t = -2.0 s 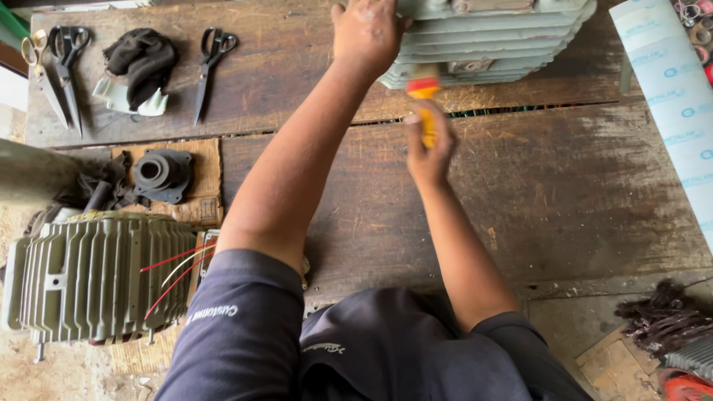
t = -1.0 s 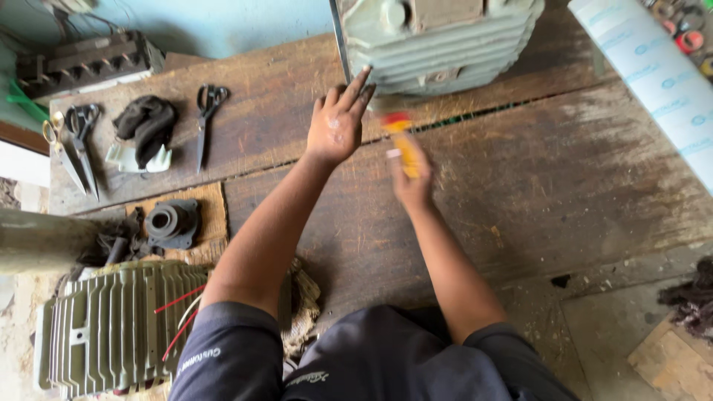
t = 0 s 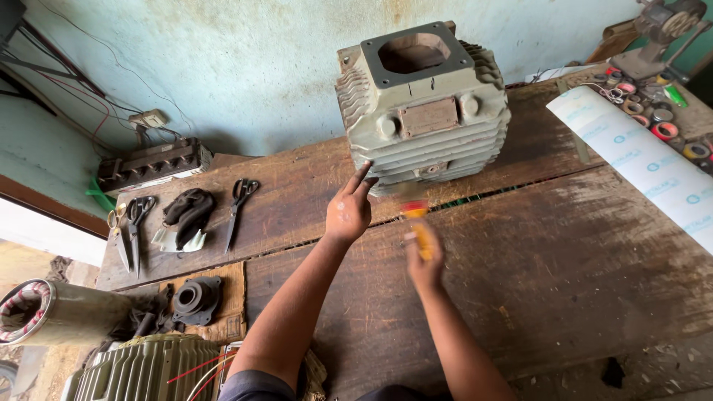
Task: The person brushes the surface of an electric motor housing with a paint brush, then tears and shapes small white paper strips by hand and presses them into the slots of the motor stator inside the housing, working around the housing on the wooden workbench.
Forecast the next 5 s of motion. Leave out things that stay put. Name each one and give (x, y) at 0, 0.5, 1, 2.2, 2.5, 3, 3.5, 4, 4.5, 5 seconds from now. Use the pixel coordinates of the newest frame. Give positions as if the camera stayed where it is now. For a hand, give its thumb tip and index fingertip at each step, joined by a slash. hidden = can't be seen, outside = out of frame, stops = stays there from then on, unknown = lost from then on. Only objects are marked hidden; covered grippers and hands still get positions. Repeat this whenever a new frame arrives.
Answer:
paint brush with yellow and red handle: (417, 217) (388, 222) (402, 220) (418, 211) (439, 214) (452, 206) (444, 207) (393, 241) (343, 235) (343, 235)
left hand: (360, 200)/(375, 179) (361, 203)/(374, 182) (357, 220)/(367, 192) (349, 219)/(364, 193) (347, 220)/(361, 193) (351, 219)/(366, 192) (361, 220)/(369, 196) (376, 309)/(365, 292) (293, 346)/(277, 324) (298, 343)/(302, 328)
right hand: (409, 231)/(412, 216) (388, 241)/(387, 225) (400, 238)/(399, 226) (416, 219)/(415, 217) (434, 225)/(425, 226) (443, 217)/(437, 209) (463, 215)/(457, 210) (402, 257)/(400, 251) (258, 274)/(245, 251) (207, 219)/(189, 205)

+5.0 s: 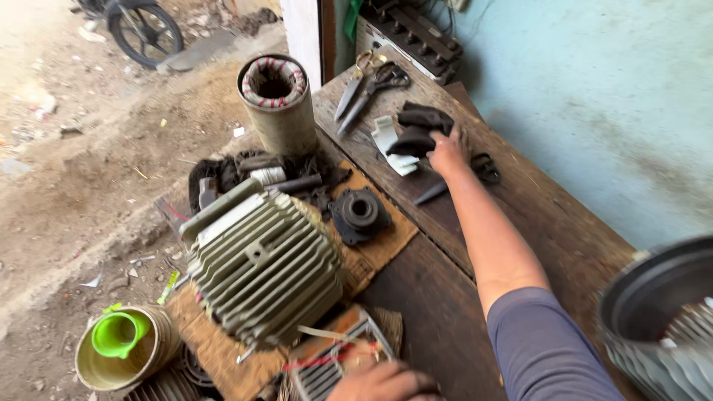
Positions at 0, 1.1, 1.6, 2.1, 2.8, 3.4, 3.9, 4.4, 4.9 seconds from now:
paint brush with yellow and red handle: (536, 347) (536, 347) (533, 351) (500, 349) outside outside outside outside outside
black cloth rag: (421, 128) (528, 400) outside outside outside outside outside outside outside
left hand: outside/(433, 396) outside (519, 369)/(513, 354) (496, 359)/(474, 336) outside outside outside/(518, 389) outside outside/(497, 379)
right hand: (425, 152)/(428, 125) (464, 374)/(470, 367) outside (522, 391)/(532, 361) outside outside outside outside outside/(435, 389)

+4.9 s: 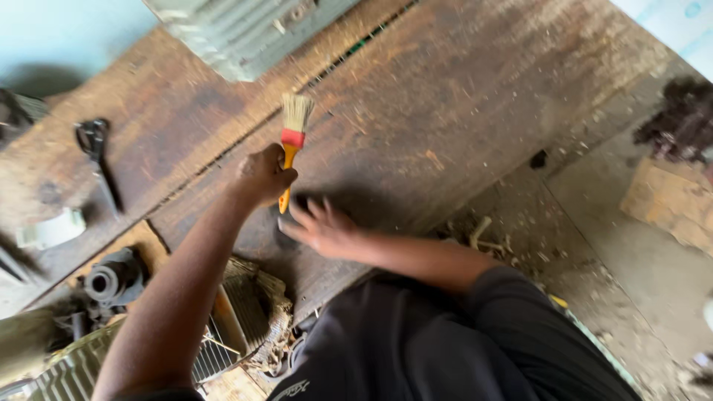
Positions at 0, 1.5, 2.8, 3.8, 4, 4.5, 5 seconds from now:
paint brush with yellow and red handle: (291, 149) (323, 127) (256, 239) (249, 239) (249, 239) (249, 239) (287, 215)
black cloth rag: (303, 221) (490, 77) (158, 189) (199, 251) (199, 251) hidden hidden
left hand: (295, 174)/(284, 159) (328, 146)/(318, 135) (280, 238)/(271, 254) (362, 177)/(353, 176) (358, 169)/(347, 188) unknown
right hand: (310, 234)/(285, 215) (466, 134)/(480, 102) (164, 188)/(151, 192) (495, 123)/(480, 112) (571, 99)/(557, 89) (649, 107)/(643, 97) outside

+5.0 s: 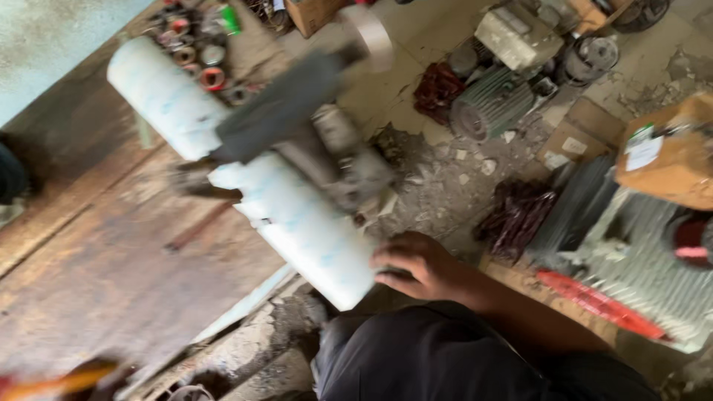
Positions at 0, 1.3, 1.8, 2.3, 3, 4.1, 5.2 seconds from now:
paint brush with yellow and red handle: (28, 388) outside outside (155, 24) (45, 130) (6, 341) outside
left hand: (121, 368)/(70, 374) outside outside outside outside/(25, 84) outside outside
right hand: (372, 282)/(368, 265) outside outside outside outside outside outside

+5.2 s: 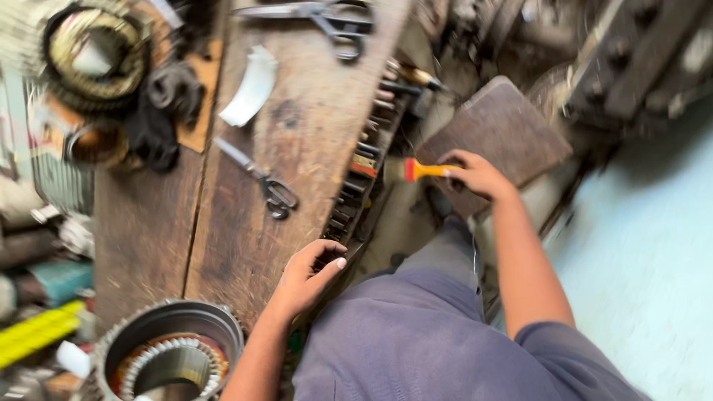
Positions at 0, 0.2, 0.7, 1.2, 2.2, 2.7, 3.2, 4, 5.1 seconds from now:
black cloth rag: (153, 136) (153, 136) (153, 136) (153, 136) (153, 136) (153, 136) (153, 136) (163, 118) (225, 155)
curved white paper strip: (253, 87) (253, 87) (253, 87) (253, 87) (278, 78) (231, 82) (147, 146) (144, 227) (144, 227)
small black-handled scissors: (261, 180) (261, 180) (261, 180) (261, 180) (261, 180) (261, 180) (261, 180) (261, 180) (263, 285)
left hand: (342, 261)/(341, 250) (342, 284)/(340, 270) (318, 333)/(316, 321) (328, 335)/(329, 339) (291, 272)/(293, 267) (287, 263)/(289, 259) (282, 281)/(284, 278) (308, 316)/(310, 312) (282, 267)/(269, 264)
right hand: (435, 169)/(431, 161) (416, 166)/(416, 156) (366, 129)/(380, 108) (367, 268)/(373, 257) (293, 50)/(274, 7) (268, 52)/(266, 51) (197, 112)/(186, 105) (164, 125)/(138, 112) (209, 186)/(168, 165)

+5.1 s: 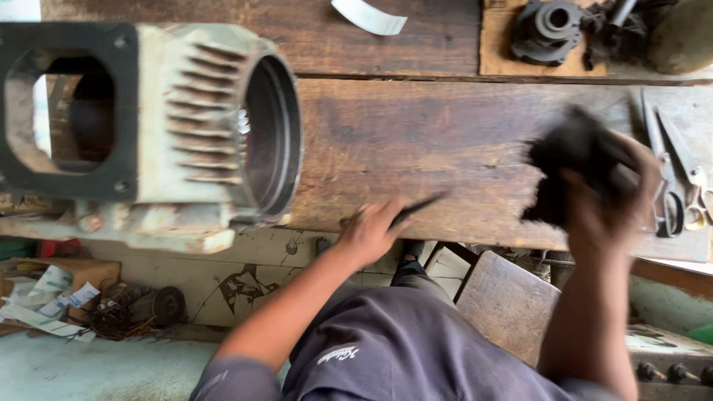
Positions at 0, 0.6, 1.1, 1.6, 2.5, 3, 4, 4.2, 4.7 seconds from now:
black cloth rag: (577, 167) (400, 208) (348, 140) (509, 320) (470, 182) (603, 216) (693, 301) (664, 196) (641, 17)
small black-handled scissors: (401, 214) (291, 252) (235, 272) (218, 282) (314, 261) (418, 203) (628, 173) (639, 160) (639, 160)
left hand: (414, 219)/(407, 202) (218, 333)/(218, 318) (246, 274)/(255, 258) (231, 286)/(243, 271) (305, 267)/(315, 259) (401, 204)/(407, 192) (598, 181)/(593, 160) (503, 226)/(509, 200) (323, 279)/(317, 286)
right hand: (562, 172)/(605, 142) (391, 229)/(390, 186) (341, 150)/(334, 110) (528, 295)/(535, 279) (467, 209)/(467, 195) (607, 190)/(622, 177) (704, 327)/(711, 287) (689, 213)/(686, 187) (468, 23)/(487, 15)

